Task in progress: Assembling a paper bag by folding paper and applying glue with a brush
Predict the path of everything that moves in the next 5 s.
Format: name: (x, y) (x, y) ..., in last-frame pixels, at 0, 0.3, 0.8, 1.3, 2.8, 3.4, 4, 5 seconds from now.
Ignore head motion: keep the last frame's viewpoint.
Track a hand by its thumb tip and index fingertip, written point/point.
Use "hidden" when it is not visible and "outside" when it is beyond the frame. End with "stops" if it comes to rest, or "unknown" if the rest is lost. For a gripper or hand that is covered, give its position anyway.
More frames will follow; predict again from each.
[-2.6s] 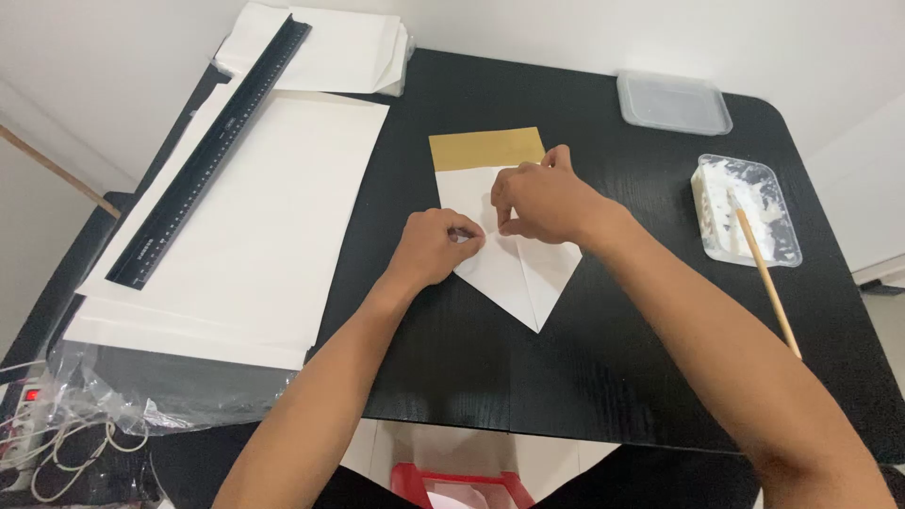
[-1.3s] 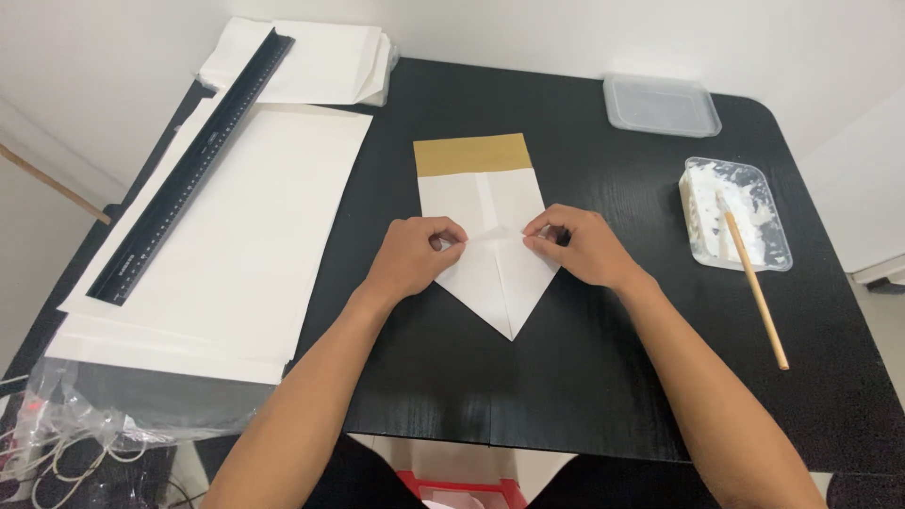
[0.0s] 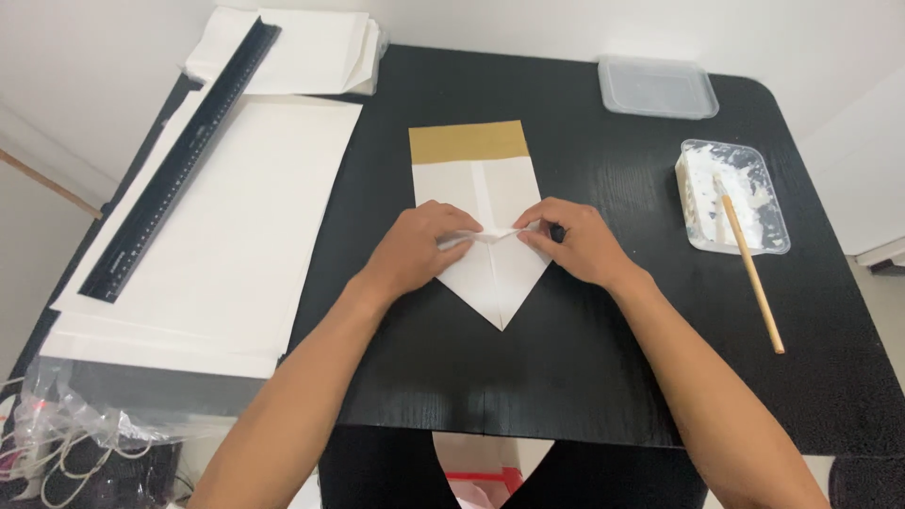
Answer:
left hand: (471, 240)/(482, 232) (502, 234)/(502, 230) (497, 235)/(499, 236) (492, 233)/(494, 232) (459, 252)/(470, 259) (476, 271)/(477, 275) (464, 262)/(478, 258) (468, 266)/(479, 273)
right hand: (523, 236)/(518, 228) (524, 235)/(518, 227) (524, 236)/(517, 229) (522, 237)/(517, 228) (530, 258)/(515, 256) (532, 281)/(506, 275) (532, 270)/(505, 264) (528, 265)/(507, 274)

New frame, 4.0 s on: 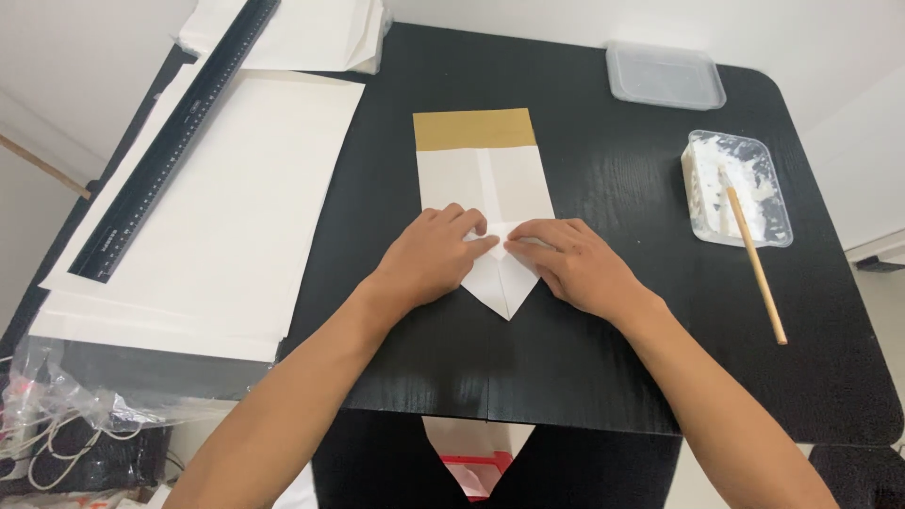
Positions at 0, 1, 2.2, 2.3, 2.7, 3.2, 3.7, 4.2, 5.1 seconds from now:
wooden glue brush: (751, 253) (751, 253) (751, 253) (751, 253) (767, 243) (854, 173) (867, 144) (852, 116) (827, 125)
left hand: (471, 249)/(484, 246) (475, 253)/(485, 260) (464, 238)/(459, 236) (461, 236)/(461, 238) (463, 236)/(472, 229) stops
right hand: (539, 259)/(513, 252) (537, 254)/(514, 263) (706, 228)/(697, 194) (795, 223)/(795, 188) (751, 247)/(752, 227) (839, 163)/(837, 171) (843, 131)/(853, 141) (809, 105)/(815, 123) (790, 114)/(784, 145)

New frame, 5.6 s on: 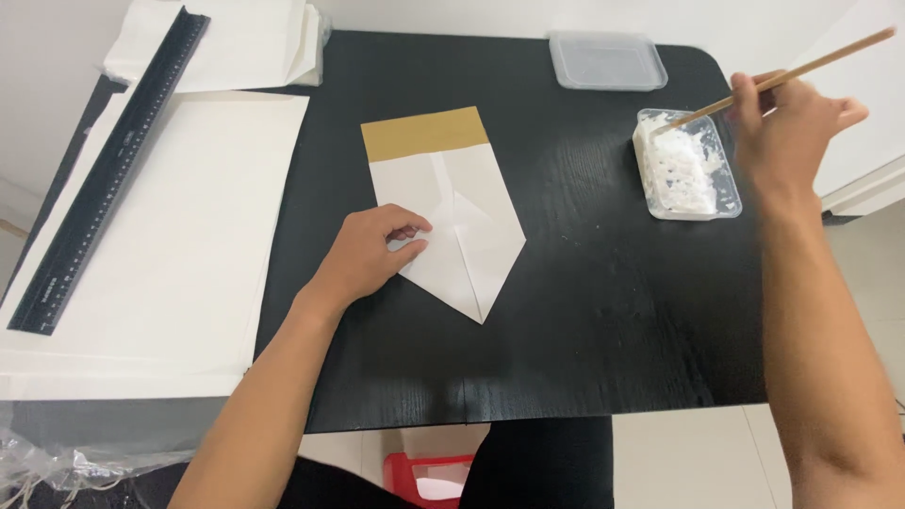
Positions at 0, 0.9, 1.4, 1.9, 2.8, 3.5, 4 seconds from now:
wooden glue brush: (771, 83) (684, 198) (800, 174) (806, 171) (780, 165) (765, 149) (818, 140)
right hand: (736, 72)/(732, 108) (717, 187)/(692, 192) (798, 151)/(796, 166) (819, 146)/(804, 165) (763, 148)/(768, 157) (745, 129)/(746, 143) (838, 123)/(820, 134)

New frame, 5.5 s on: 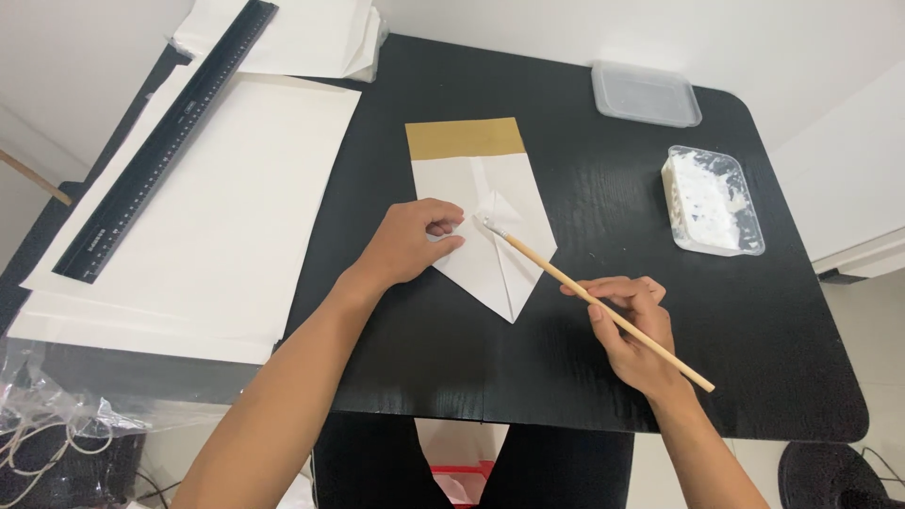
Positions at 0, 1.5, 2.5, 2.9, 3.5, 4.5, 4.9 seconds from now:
wooden glue brush: (591, 300) (608, 285) (603, 291) (599, 292) (590, 301) (581, 307) (581, 305)
right hand: (590, 301)/(589, 290) (616, 284)/(613, 283) (601, 288)/(599, 282) (598, 292)/(597, 285) (587, 295)/(587, 289) (577, 306)/(572, 297) (580, 309)/(574, 300)

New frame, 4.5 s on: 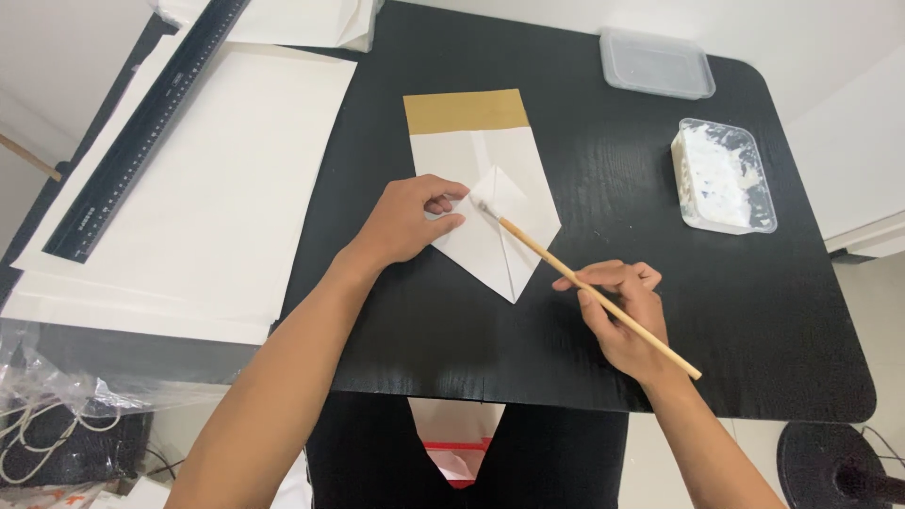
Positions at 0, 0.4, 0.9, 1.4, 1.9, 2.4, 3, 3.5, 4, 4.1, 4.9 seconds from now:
white paper bag with tan band: (482, 189) (483, 189) (483, 190) (481, 191) (483, 189) (483, 190) (481, 191) (466, 192) stops
wooden glue brush: (585, 287) (585, 285) (598, 276) (583, 288) (596, 280) (596, 278) (628, 263) (672, 160) (636, 137) (629, 138) (624, 142)
left hand: (459, 218)/(465, 191) (458, 218)/(467, 191) (459, 218)/(465, 191) (460, 218)/(466, 192) (458, 219)/(466, 190) (458, 219)/(466, 192) (457, 219)/(464, 190) (434, 215)/(451, 185) (425, 215)/(445, 179) stops
right hand: (581, 285)/(576, 277) (584, 289)/(578, 279) (598, 278)/(594, 270) (580, 289)/(577, 275) (592, 280)/(590, 269) (596, 279)/(593, 266) (633, 262)/(620, 248) (666, 156)/(665, 160) (631, 131)/(620, 133) (627, 134)/(617, 136) (614, 139)/(604, 143)

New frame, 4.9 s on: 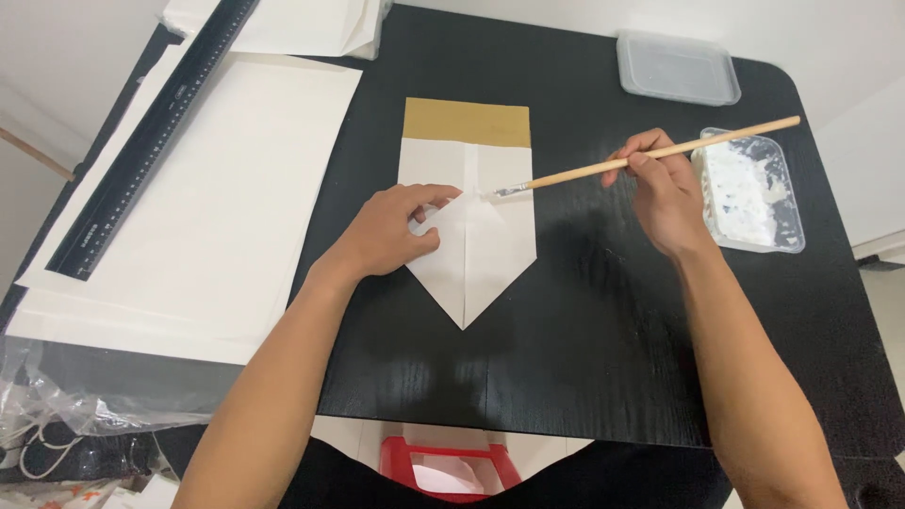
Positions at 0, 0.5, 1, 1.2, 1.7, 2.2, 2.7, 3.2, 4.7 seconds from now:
wooden glue brush: (641, 158) (757, 135) (868, 148) (869, 147) (864, 144) (861, 145) (884, 144) (678, 165) (643, 159)
right hand: (630, 155)/(619, 158) (741, 122)/(748, 126) (847, 138)/(841, 145) (843, 138)/(832, 144) (836, 141)/(824, 147) (829, 136)/(821, 151) (870, 130)/(855, 138) (688, 162)/(674, 159) (631, 159)/(622, 160)

